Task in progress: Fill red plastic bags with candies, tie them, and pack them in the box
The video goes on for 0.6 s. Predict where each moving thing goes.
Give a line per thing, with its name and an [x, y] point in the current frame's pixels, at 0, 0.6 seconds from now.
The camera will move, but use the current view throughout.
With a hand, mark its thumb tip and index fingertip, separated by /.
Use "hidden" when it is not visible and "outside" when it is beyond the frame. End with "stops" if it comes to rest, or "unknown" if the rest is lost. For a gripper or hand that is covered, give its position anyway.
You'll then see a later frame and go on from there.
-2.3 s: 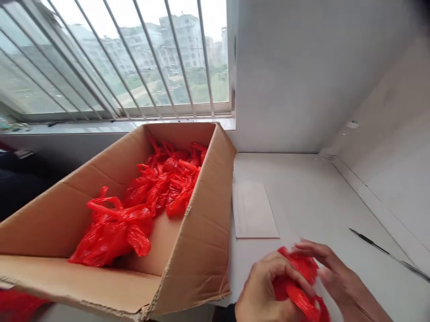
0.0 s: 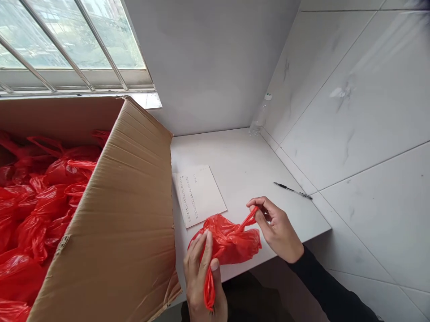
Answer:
red plastic bag of candies: [227, 241] [235, 237]
left hand: [214, 261]/[211, 237] [216, 252]/[216, 228]
right hand: [253, 208]/[249, 208] [267, 197]/[265, 205]

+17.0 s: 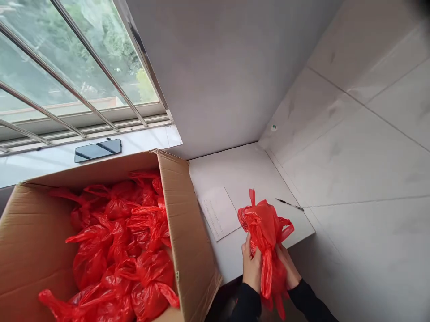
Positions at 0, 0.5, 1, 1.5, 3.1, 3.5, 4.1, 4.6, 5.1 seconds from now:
bunch of red plastic bags: [266, 237] [263, 216] [266, 225] [267, 224] [267, 213] stops
red plastic bag of candies: hidden hidden hidden hidden [302, 246] [246, 253] [246, 249] [250, 256] [253, 256]
black pen: [290, 205] [290, 205] [290, 205] [290, 205] [290, 205] [290, 205] [286, 202] [293, 213] [293, 213]
left hand: [259, 241]/[255, 234] [255, 216]/[252, 208] [260, 236]/[250, 223] [265, 247]/[257, 234] [260, 255]/[258, 243] [239, 261]/[229, 247] [240, 258]/[231, 248] [241, 264]/[237, 254] [234, 260]/[231, 251]
right hand: [271, 243]/[263, 240] [266, 209]/[262, 207] [286, 226]/[283, 211] [294, 237]/[293, 222] [308, 237]/[301, 229] [267, 255]/[260, 246] [291, 208]/[287, 200] [251, 242]/[240, 235] [271, 240]/[268, 240]

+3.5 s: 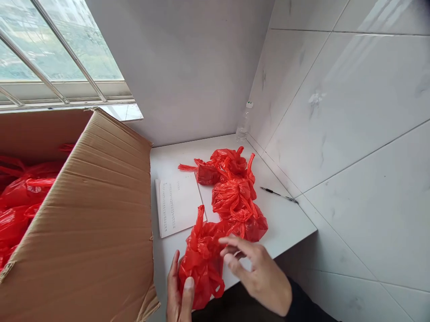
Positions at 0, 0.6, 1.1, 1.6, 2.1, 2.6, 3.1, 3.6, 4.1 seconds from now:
red plastic bag of candies: [202, 262] [203, 257] [204, 265] [210, 267] [215, 262] [204, 279] [211, 263] [205, 282] [191, 282]
black pen: [279, 195] [270, 193] [274, 196] stops
left hand: [183, 275]/[177, 252] [192, 272]/[178, 253] [188, 280]/[189, 265] [176, 273]/[179, 261] [174, 262]/[177, 255] [183, 269]/[184, 256] [206, 262]/[190, 254] [173, 299]/[164, 284] [157, 308]/[157, 304]
right hand: [225, 258]/[217, 244] [277, 200]/[272, 191] [210, 242]/[190, 227] [240, 236]/[237, 238] [245, 228]/[244, 229] [224, 263]/[213, 266] [229, 280]/[213, 279] [221, 257]/[211, 253] [213, 260]/[204, 246]

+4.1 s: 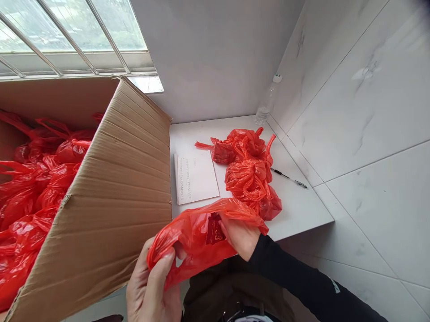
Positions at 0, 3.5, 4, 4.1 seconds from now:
red plastic bag of candies: [202, 237] [220, 263] [241, 303] [239, 285]
right hand: [221, 226]/[213, 213] [219, 296]/[194, 267] [234, 298]/[220, 250] outside/[217, 227]

